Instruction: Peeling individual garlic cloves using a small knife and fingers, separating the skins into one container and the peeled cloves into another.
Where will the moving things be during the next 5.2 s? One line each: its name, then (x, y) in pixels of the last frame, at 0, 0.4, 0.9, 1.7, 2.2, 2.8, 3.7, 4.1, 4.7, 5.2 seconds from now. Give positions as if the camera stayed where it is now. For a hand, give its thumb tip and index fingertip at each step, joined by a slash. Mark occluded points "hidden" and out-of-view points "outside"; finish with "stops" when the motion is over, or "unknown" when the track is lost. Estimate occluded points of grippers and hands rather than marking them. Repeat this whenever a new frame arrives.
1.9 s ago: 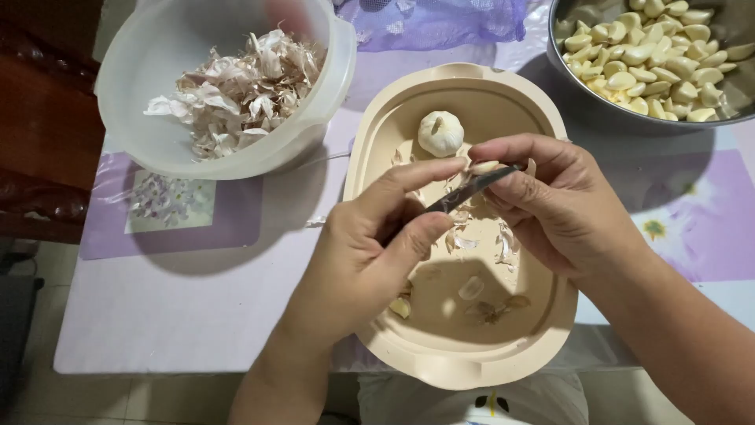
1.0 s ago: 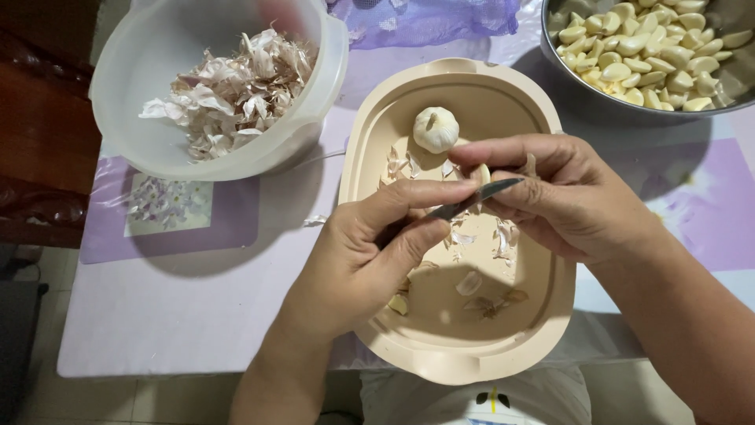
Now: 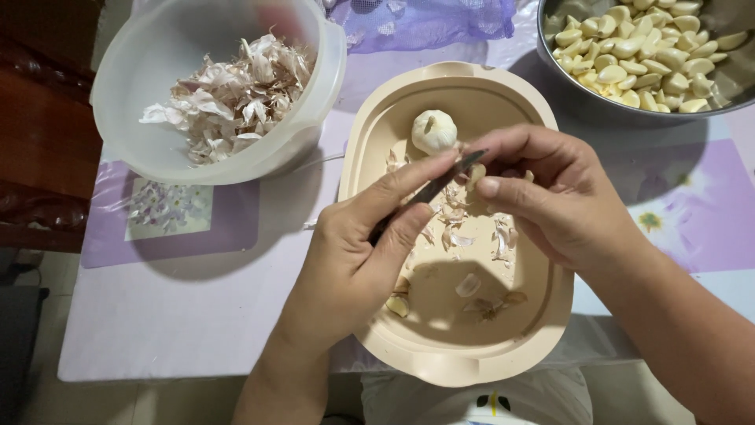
small paring knife: (420, 198) (430, 209) (432, 209) (440, 218) (427, 204) (439, 208) (428, 186) (430, 193) (435, 196) (457, 211)
small garlic clove: (475, 177) (492, 172) (481, 171) (483, 184) (480, 168) (499, 173) (707, 36) hidden hidden hidden
plump garlic clove: (527, 178) (534, 179) (539, 186) (530, 186) (537, 184) (539, 190) (512, 164) (502, 154) (480, 176) (480, 165)
left hand: (431, 209)/(451, 154) (440, 219)/(464, 163) (438, 222)/(465, 169) (440, 232)/(463, 181) (434, 228)/(453, 160) (441, 223)/(462, 172) (427, 208)/(444, 148) (431, 208)/(456, 155) (439, 212)/(455, 153) (451, 229)/(479, 173)
right hand: (484, 189)/(470, 155) (485, 181)/(504, 131) (475, 189)/(523, 145) (477, 204)/(479, 169) (478, 187)/(483, 150) (478, 171)/(473, 160) (669, 16)/outside (516, 164)/(486, 121) (490, 181)/(466, 154) (499, 164)/(474, 140)

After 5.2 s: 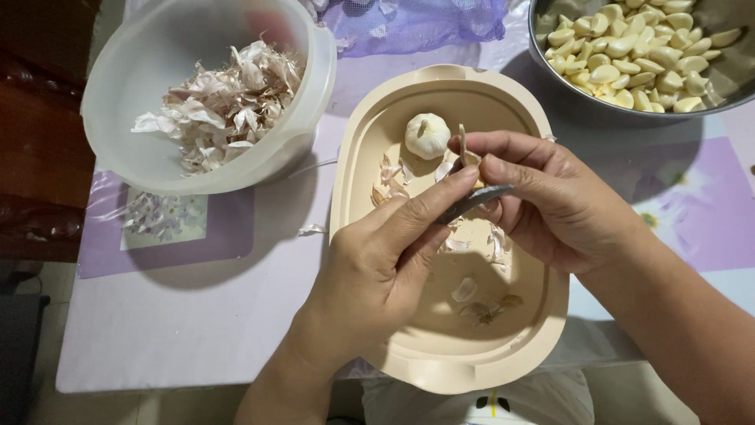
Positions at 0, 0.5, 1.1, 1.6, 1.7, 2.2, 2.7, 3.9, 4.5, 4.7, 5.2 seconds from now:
small paring knife: (446, 217) (474, 205) (374, 174) (450, 212) (451, 212) (464, 199) (381, 174) (422, 206) (435, 209) (402, 188) (382, 176)
plump garlic clove: (471, 169) (466, 173) (461, 181) (475, 168) (474, 167) (472, 167) (460, 185) (471, 173) (484, 169) (478, 175) (481, 154)
left hand: (440, 235)/(466, 179) (435, 233)/(468, 188) (386, 192)/(382, 136) (453, 228)/(466, 171) (453, 228)/(466, 172) (422, 226)/(464, 182) (390, 192)/(392, 137) (427, 216)/(450, 169) (434, 225)/(460, 177) (407, 201)/(419, 148) (390, 193)/(390, 128)
right hand: (489, 168)/(464, 144) (485, 167)/(453, 154) (478, 186)/(441, 156) (486, 169)/(459, 140) (485, 170)/(458, 141) (478, 186)/(456, 146) (479, 200)/(442, 162) (487, 186)/(462, 155) (474, 203)/(463, 157) (476, 199)/(465, 143) (496, 176)/(466, 134)

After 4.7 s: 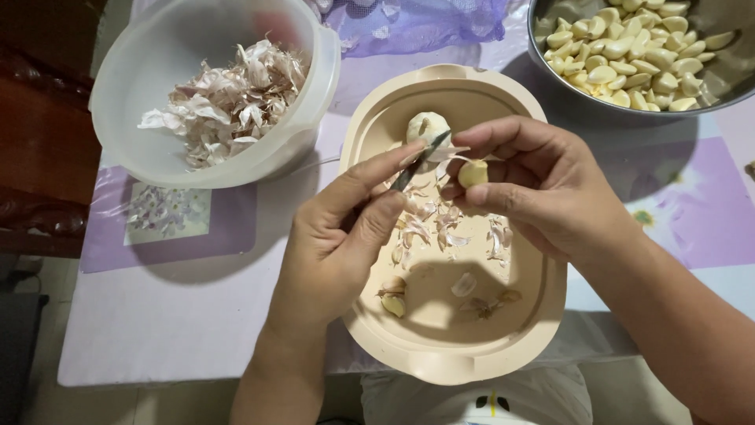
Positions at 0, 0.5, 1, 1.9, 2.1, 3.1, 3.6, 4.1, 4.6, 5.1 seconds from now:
small paring knife: (399, 185) (379, 173) (405, 191) (471, 183) (471, 176) (410, 159) (431, 199) (445, 184) (437, 197) (405, 174)
plump garlic clove: (473, 175) (476, 154) (481, 146) (471, 162) (469, 161) (472, 153) (469, 159) (473, 160) (474, 160) (469, 155)
left hand: (403, 198)/(415, 147) (387, 190)/(388, 128) (414, 207)/(429, 146) (412, 233)/(459, 171) (411, 228)/(457, 169) (380, 220)/(421, 144) (433, 217)/(451, 152) (409, 230)/(454, 160) (429, 222)/(453, 159) (405, 206)/(418, 141)
right hand: (471, 198)/(460, 144) (490, 175)/(462, 135) (501, 159)/(464, 119) (489, 162)/(453, 140) (488, 164)/(456, 141) (490, 171)/(469, 126) (478, 177)/(467, 140) (477, 179)/(471, 147) (476, 181)/(473, 148) (488, 164)/(473, 134)

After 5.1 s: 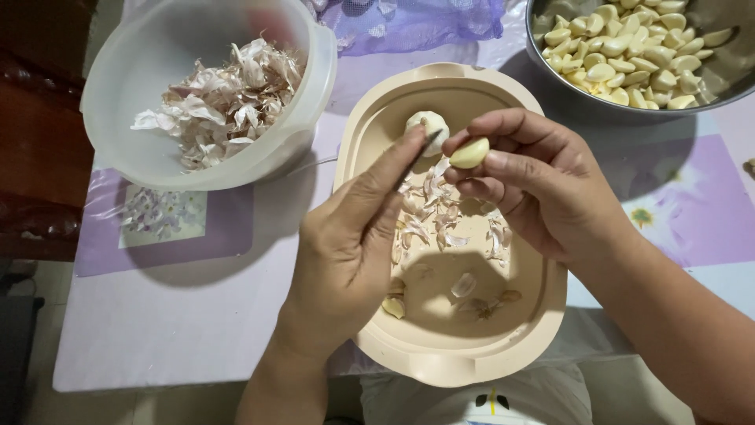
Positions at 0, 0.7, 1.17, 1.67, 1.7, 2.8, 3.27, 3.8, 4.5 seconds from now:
small paring knife: (403, 174) (391, 174) (383, 191) (371, 195) (371, 196) (376, 191) (383, 188) (384, 190) (398, 208)
plump garlic clove: (468, 153) (619, 29) hidden hidden hidden hidden hidden hidden hidden
left hand: (404, 206)/(417, 140) (390, 205)/(398, 140) (390, 207)/(400, 151) (377, 208)/(384, 152) (377, 208)/(383, 153) (389, 200)/(386, 149) (393, 200)/(393, 151) (395, 201)/(392, 153) (406, 221)/(423, 161)
right hand: (488, 163)/(473, 132) (621, 46)/(628, 27) (442, 181)/(425, 155) (401, 213)/(416, 218) (400, 214)/(417, 220) (419, 260)/(421, 257) (454, 266)/(433, 255) (440, 278)/(437, 281) (470, 173)/(458, 147)

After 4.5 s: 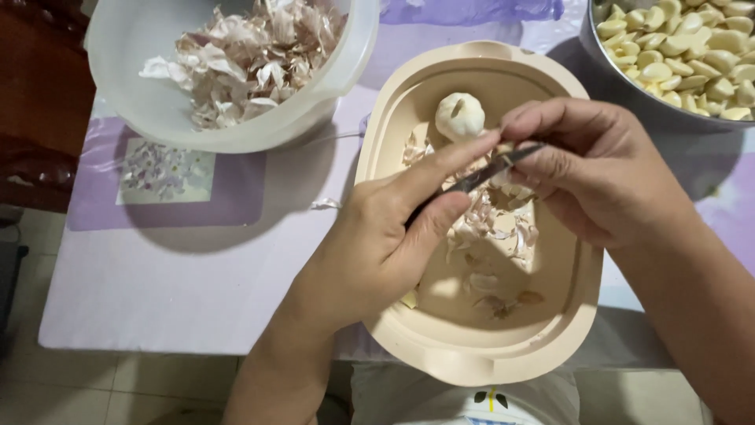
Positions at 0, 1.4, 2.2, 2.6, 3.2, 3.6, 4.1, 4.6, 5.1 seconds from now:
small paring knife: (457, 189) (486, 187) (489, 188) (496, 196) (493, 194) (491, 191) (465, 168) (500, 195) (529, 171)
slender garlic clove: (505, 155) (526, 161) (527, 159) (529, 159) (526, 166) (533, 166) (524, 180) (531, 153) (531, 152)
left hand: (467, 204)/(491, 139) (485, 204)/(514, 152) (492, 208)/(525, 153) (501, 217)/(532, 152) (498, 216)/(529, 161) (491, 207)/(520, 157) (465, 187)/(489, 127) (503, 215)/(534, 147) (458, 219)/(526, 159)
right hand: (526, 160)/(517, 130) (534, 166)/(530, 141) (539, 169)/(531, 143) (547, 166)/(534, 140) (540, 174)/(533, 148) (549, 164)/(524, 144) (540, 195)/(535, 162) (546, 169)/(534, 123) (542, 166)/(531, 125)

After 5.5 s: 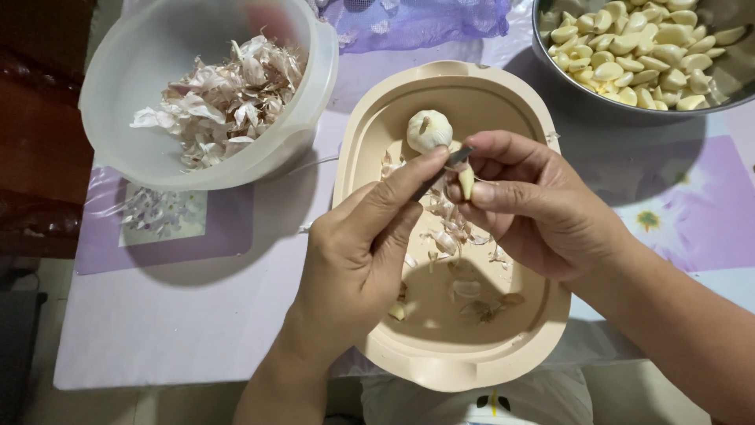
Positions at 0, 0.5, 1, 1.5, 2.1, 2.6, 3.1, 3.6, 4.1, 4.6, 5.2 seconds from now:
small paring knife: (422, 189) (410, 194) (424, 208) (426, 208) (429, 214) (412, 199) (424, 208) (427, 210) (437, 218) (451, 207) (402, 192)
slender garlic clove: (466, 181) (469, 169) (480, 168) (473, 174) (466, 175) (479, 163) (470, 162) (478, 167) (478, 182) (479, 180) (478, 161)
left hand: (418, 212)/(436, 159) (412, 211)/(425, 144) (430, 226)/(450, 167) (426, 224)/(452, 178) (429, 230)/(454, 184) (411, 218)/(427, 150) (429, 225)/(452, 163) (431, 229)/(449, 165) (440, 237)/(464, 181) (424, 236)/(465, 183) (406, 217)/(423, 156)
right hand: (479, 198)/(469, 148) (477, 183)/(469, 152) (478, 183)/(478, 155) (489, 181)/(482, 155) (479, 200)/(468, 156) (493, 186)/(477, 140) (481, 185)/(471, 143) (480, 192)/(486, 134) (468, 192)/(515, 89) (461, 188)/(514, 87) (488, 180)/(502, 132)

